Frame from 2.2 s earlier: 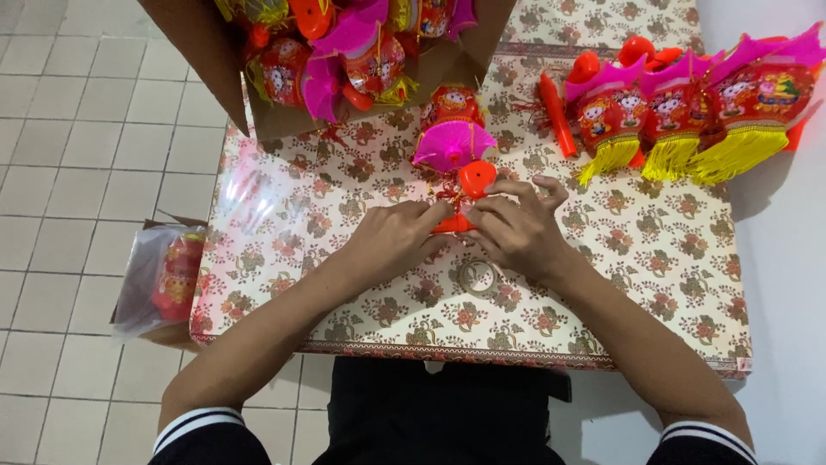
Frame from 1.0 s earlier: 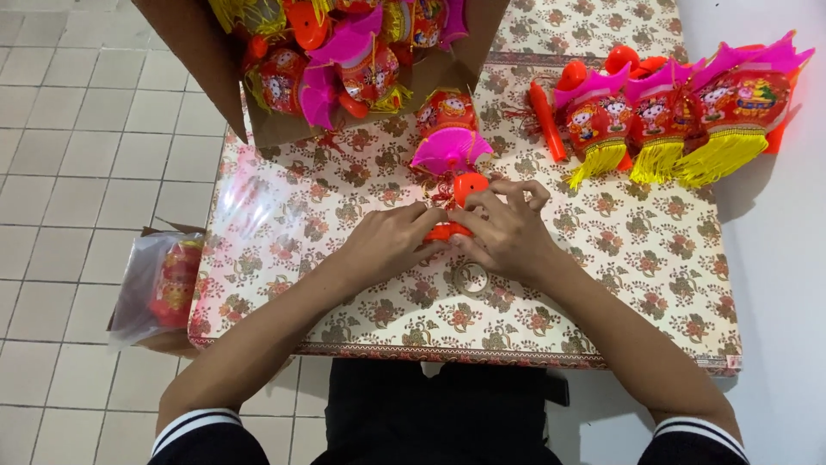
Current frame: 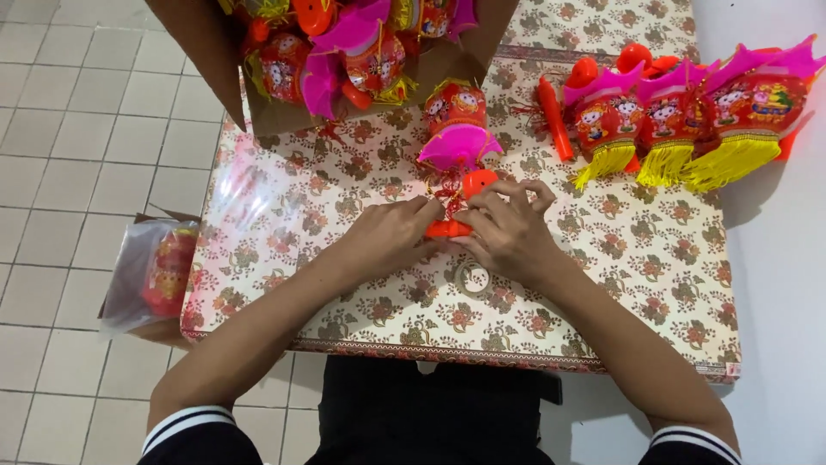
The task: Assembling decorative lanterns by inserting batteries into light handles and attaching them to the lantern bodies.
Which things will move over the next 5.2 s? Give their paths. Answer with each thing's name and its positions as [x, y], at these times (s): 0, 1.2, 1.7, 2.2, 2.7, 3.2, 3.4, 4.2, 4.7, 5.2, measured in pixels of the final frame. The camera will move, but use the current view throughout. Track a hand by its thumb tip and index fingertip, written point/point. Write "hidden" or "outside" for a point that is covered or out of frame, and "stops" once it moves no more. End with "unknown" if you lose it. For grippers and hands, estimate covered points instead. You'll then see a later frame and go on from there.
orange tube light handle: [436, 230] [444, 219] [439, 215] [439, 227] [421, 205] [426, 211] [427, 208] [439, 236] [448, 228] [424, 202]
small orange handle cap: [462, 229] [459, 221] [465, 219] [465, 243] [473, 242] stops
blue and white battery: hidden hidden hidden [457, 228] [485, 242] [478, 277] stops
left hand: [437, 251]/[433, 221] [435, 230]/[443, 212] [440, 223]/[438, 224] [445, 235]/[444, 229] [432, 211]/[427, 204] [435, 216]/[433, 206] [436, 214]/[434, 204] [451, 248]/[446, 235] [456, 246]/[451, 216] [452, 216]/[458, 223]
right hand: [452, 237]/[465, 216] [466, 218]/[482, 223] [474, 211]/[479, 217] [457, 233]/[462, 221] [497, 233]/[502, 231] [480, 272]/[485, 265] [484, 271]/[482, 256] [654, 361]/[573, 316] [467, 229]/[466, 229] [464, 238]/[456, 243]

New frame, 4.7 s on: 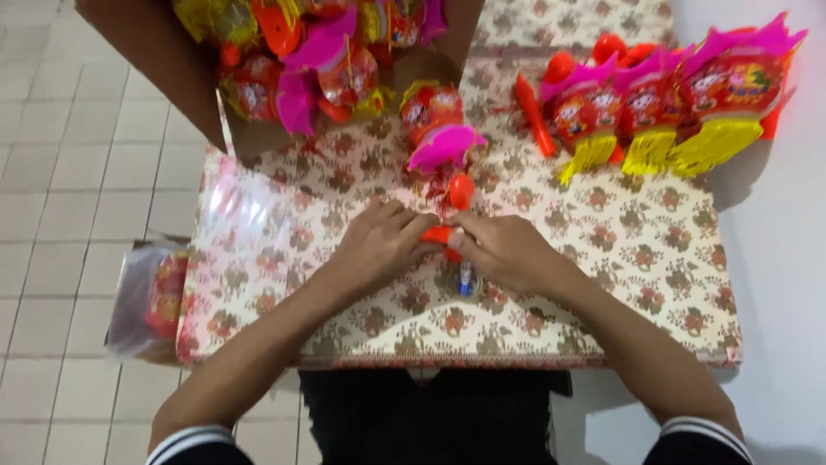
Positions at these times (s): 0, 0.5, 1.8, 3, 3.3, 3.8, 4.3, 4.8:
orange tube light handle: [432, 235] [405, 211] [386, 211] [441, 257] [438, 251] [431, 243] [426, 228] [425, 221]
small orange handle cap: [453, 254] [453, 254] [453, 254] [453, 254] [453, 254] [459, 239] [455, 228] [451, 218]
blue and white battery: hidden hidden [465, 229] [472, 282] [477, 273] [466, 279] stops
left hand: [442, 252]/[435, 222] [434, 223]/[440, 229] [422, 211]/[420, 208] [451, 269]/[448, 247] [444, 263]/[445, 244] [432, 254]/[435, 241] [446, 246]/[433, 214] [431, 229]/[434, 222]
right hand: [448, 236]/[450, 234] [448, 244]/[443, 249] [468, 242]/[463, 233] [477, 280]/[469, 273] [475, 263]/[472, 259] [466, 255]/[465, 247] [457, 235]/[453, 222] [457, 228]/[453, 212]

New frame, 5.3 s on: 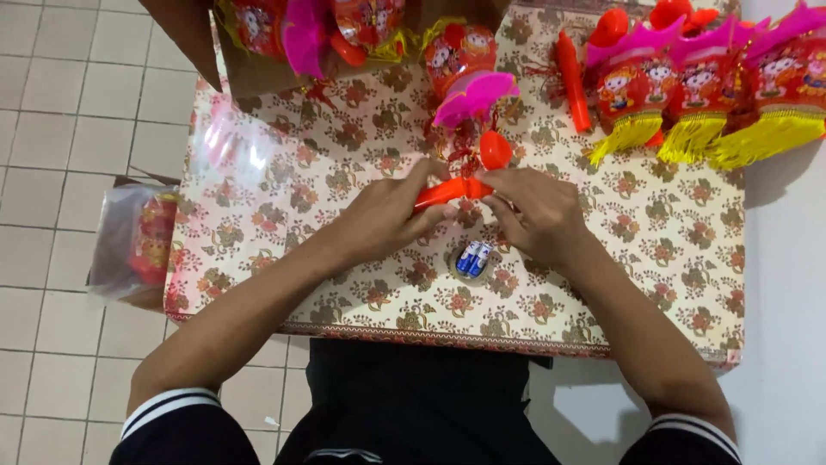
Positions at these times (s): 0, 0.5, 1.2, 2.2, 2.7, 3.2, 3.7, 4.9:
orange tube light handle: [436, 195] [443, 207] [428, 187] [430, 200] [446, 206] [451, 199] [457, 206] [444, 180]
small orange handle cap: [478, 189] [468, 202] [471, 187] [466, 197] [464, 208] [470, 197] [478, 207] [484, 199]
left hand: [452, 217]/[450, 186] [450, 218]/[451, 200] [436, 198]/[434, 178] [444, 212]/[433, 187] [434, 213]/[434, 196] [447, 212]/[446, 188] [454, 215]/[454, 191] [414, 168]/[408, 117]
right hand: [483, 197]/[479, 184] [479, 207]/[473, 195] [484, 196]/[481, 185] [473, 206]/[472, 193] [471, 215]/[470, 206] [481, 210]/[480, 191] [475, 213]/[479, 192] [479, 206]/[485, 178]

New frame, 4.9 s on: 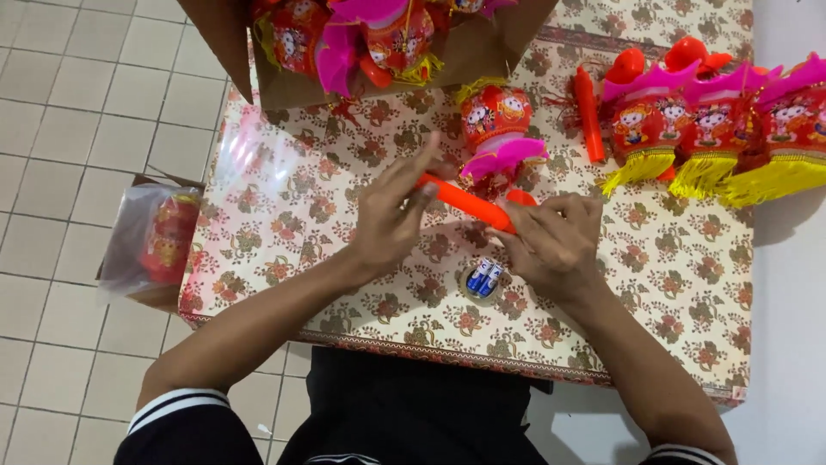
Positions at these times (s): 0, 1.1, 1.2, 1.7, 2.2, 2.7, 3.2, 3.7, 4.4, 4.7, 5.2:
red lantern with pink roof: [498, 133] [498, 133] [498, 133] [498, 133] [498, 133] [498, 133] [498, 133] [498, 133] [498, 133] [498, 133] [523, 121]
orange tube light handle: [462, 200] [489, 204] [492, 203] [495, 210] [489, 207] [483, 208] [499, 201] [528, 225] [520, 230] [536, 234] [568, 263]
small orange handle cap: [503, 222] [500, 222] [500, 222] [500, 223] [496, 224] [492, 220] [494, 219] [501, 248] [495, 229] [523, 225] [529, 220]
left hand: [433, 187]/[432, 139] [463, 220]/[462, 203] [463, 221]/[461, 204] [461, 224]/[463, 207] [455, 209]/[465, 197] [457, 225]/[467, 219] [461, 227]/[473, 210] [476, 245]/[489, 233] [459, 226]/[468, 220] [441, 175]/[456, 151] [511, 161]/[509, 74]
right hand: [494, 227]/[501, 200] [494, 227]/[501, 212] [496, 229]/[499, 214] [487, 230]/[489, 209] [483, 235]/[498, 216] [496, 222]/[498, 217] [484, 232]/[487, 208] [495, 225]/[504, 241] [486, 238]/[490, 223] [507, 221]/[516, 212] [506, 228]/[522, 212]

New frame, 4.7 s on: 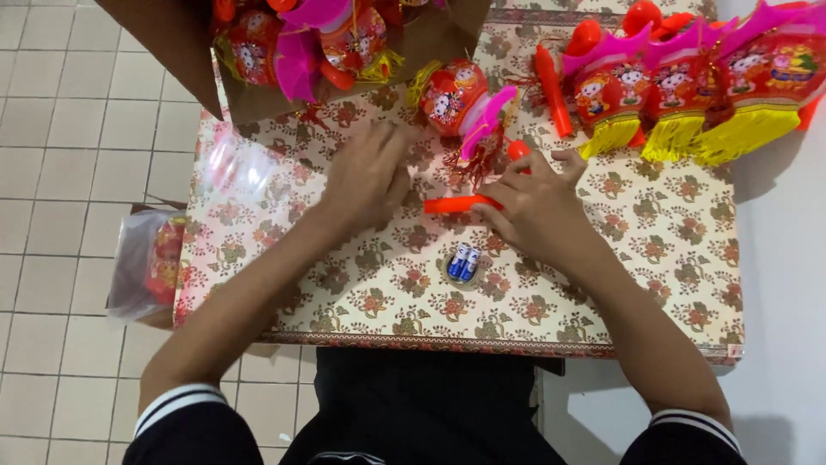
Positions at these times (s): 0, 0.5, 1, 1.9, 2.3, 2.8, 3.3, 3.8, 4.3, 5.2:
red lantern with pink roof: [463, 105] [474, 102] [468, 144] [435, 130] [459, 139] [435, 123] [432, 120] [448, 148] [421, 146] [417, 147]
orange tube light handle: [458, 204] [495, 227] [536, 246] [500, 144] stops
small orange handle cap: [492, 204] [499, 199] [497, 158] [494, 75] stops
left hand: [407, 165]/[418, 140] [478, 144]/[462, 59] [488, 205]/[443, 122] [443, 175]/[395, 119] [492, 199]/[439, 123] [474, 177]/[410, 104] [463, 167]/[415, 110] [428, 172]/[437, 136] [395, 150]/[421, 139] [370, 153]/[396, 140]
right hand: [477, 203]/[485, 193] [477, 209]/[495, 193] [496, 169]/[521, 161] [464, 202]/[480, 207] [499, 166]/[509, 147] [512, 169]/[514, 168] [459, 220]/[466, 217] [478, 186]/[490, 174] [471, 207]/[482, 210] [481, 194]/[484, 198]

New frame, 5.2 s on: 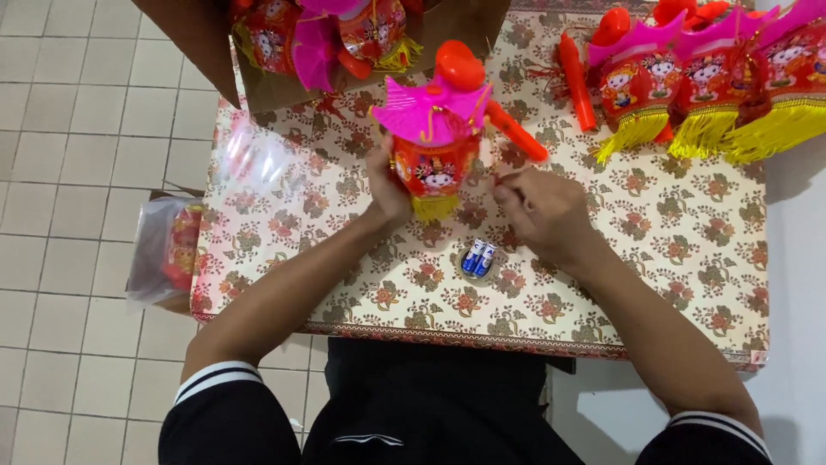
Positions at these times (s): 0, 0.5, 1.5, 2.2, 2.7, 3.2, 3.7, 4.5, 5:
red lantern with pink roof: [432, 139] [470, 158] [463, 159] [430, 140] [434, 135] [474, 149] [468, 129] [429, 152] [446, 171]
left hand: [385, 145]/[411, 132] [436, 179]/[454, 125] [417, 167]/[456, 136] [375, 143]/[398, 139] [381, 140]/[405, 127] [448, 168]/[452, 115] [440, 161]/[438, 112] [403, 134]/[420, 143] [411, 128]/[428, 130]
right hand: [497, 189]/[500, 194] [539, 177]/[560, 143] [567, 143]/[561, 137] [544, 159]/[528, 205] [519, 159]/[518, 180] [517, 191]/[533, 132] [526, 182]/[534, 176] [506, 237]/[518, 236] [479, 227]/[500, 188]

